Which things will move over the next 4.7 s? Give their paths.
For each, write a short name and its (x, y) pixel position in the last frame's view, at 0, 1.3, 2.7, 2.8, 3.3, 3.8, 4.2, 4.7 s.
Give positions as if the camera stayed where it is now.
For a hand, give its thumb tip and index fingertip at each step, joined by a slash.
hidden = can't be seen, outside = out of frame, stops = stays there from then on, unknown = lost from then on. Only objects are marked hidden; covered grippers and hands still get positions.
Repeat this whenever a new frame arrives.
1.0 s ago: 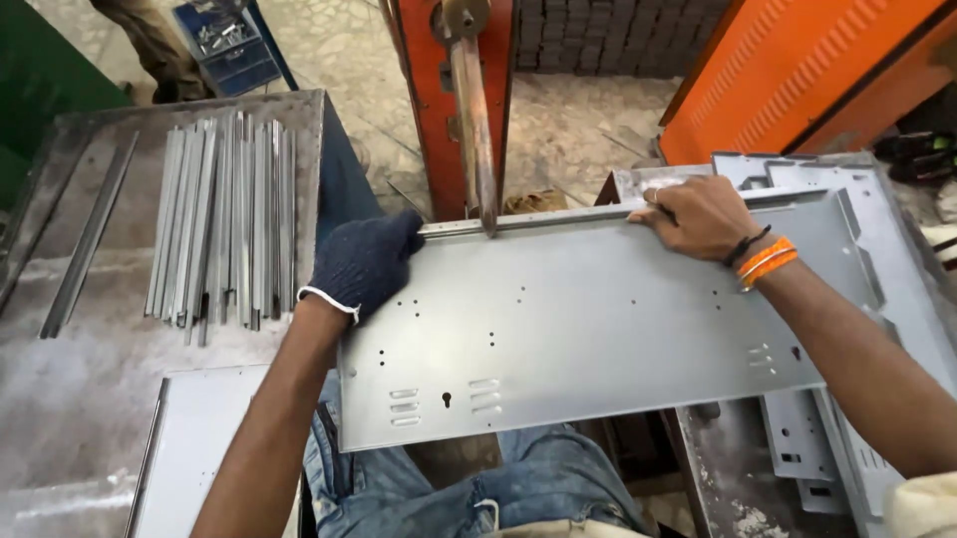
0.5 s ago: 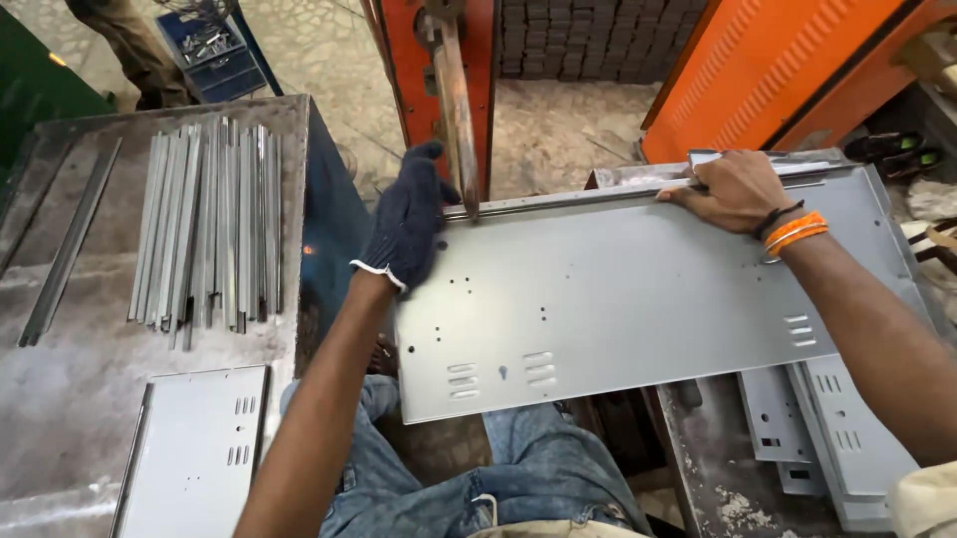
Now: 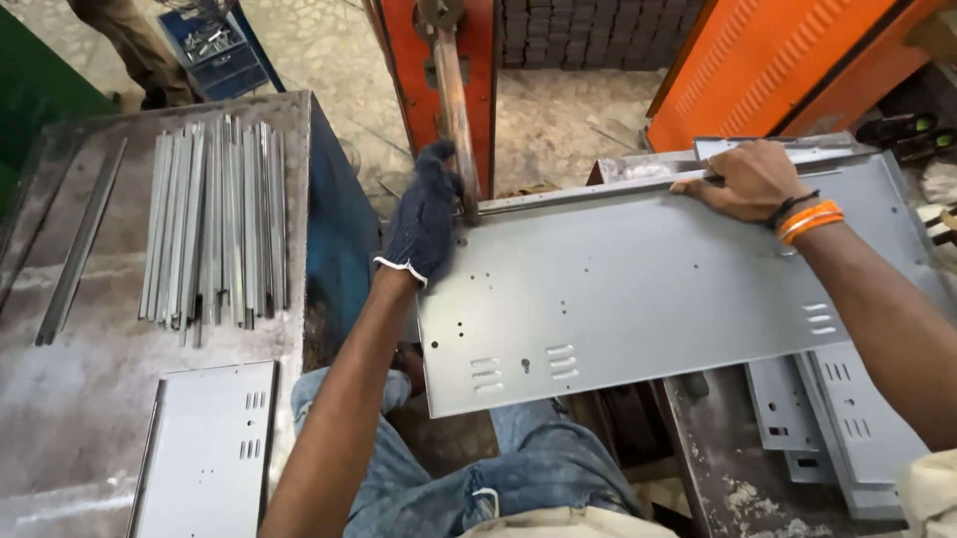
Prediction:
grey sheet-metal panel with vents: (665, 284) (396, 339) (304, 384) (301, 383) (311, 400) (404, 444) (408, 444) (412, 446)
thin metal rod: (655, 187) (402, 225) (295, 260) (292, 258) (301, 283) (400, 350) (405, 355) (440, 345)
left hand: (437, 169)/(453, 155) (442, 227)/(431, 222) (360, 259)/(319, 272) (361, 260)/(322, 268) (370, 277)/(337, 284) (442, 362)/(413, 357) (447, 377)/(420, 358) (439, 379)/(410, 359)
right hand: (678, 193)/(732, 192) (522, 212)/(544, 212) (534, 221)/(522, 217) (532, 222)/(513, 211) (522, 228)/(513, 210) (531, 347)/(535, 308) (495, 354)/(492, 319) (470, 347)/(470, 331)

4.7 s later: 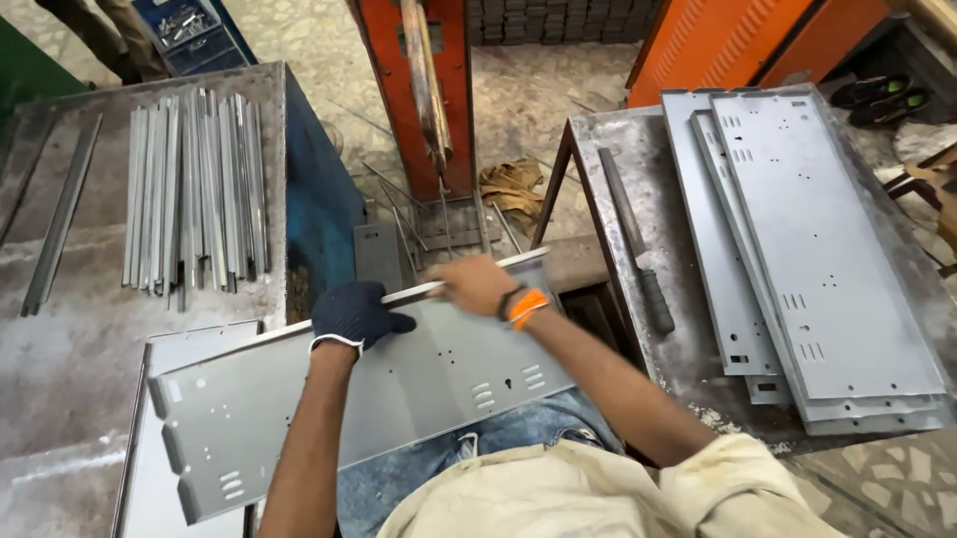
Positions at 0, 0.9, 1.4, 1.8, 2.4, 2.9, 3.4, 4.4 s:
grey sheet-metal panel with vents: (374, 380) (204, 464) (151, 513) (190, 410) stops
thin metal rod: (407, 294) (430, 322) (376, 355) (475, 290) (764, 283) (805, 255) (738, 199) (586, 147)
grey sheet-metal panel with vents: (819, 242) (819, 242) (819, 242) (819, 242) (819, 242) (903, 198) (802, 208) (479, 188)
left hand: (406, 327)/(378, 310) (135, 402)/(135, 428) (142, 427)/(135, 421) (417, 273)/(425, 276) (658, 270)/(663, 271) (672, 270)/(677, 272) (683, 271)/(678, 249) (406, 265)/(404, 243)
right hand: (436, 295)/(437, 281) (464, 342)/(474, 340) (413, 363)/(423, 362) (485, 311)/(502, 299) (771, 275)/(772, 271) (766, 253)/(783, 248) (731, 222)/(732, 233) (591, 188)/(583, 181)

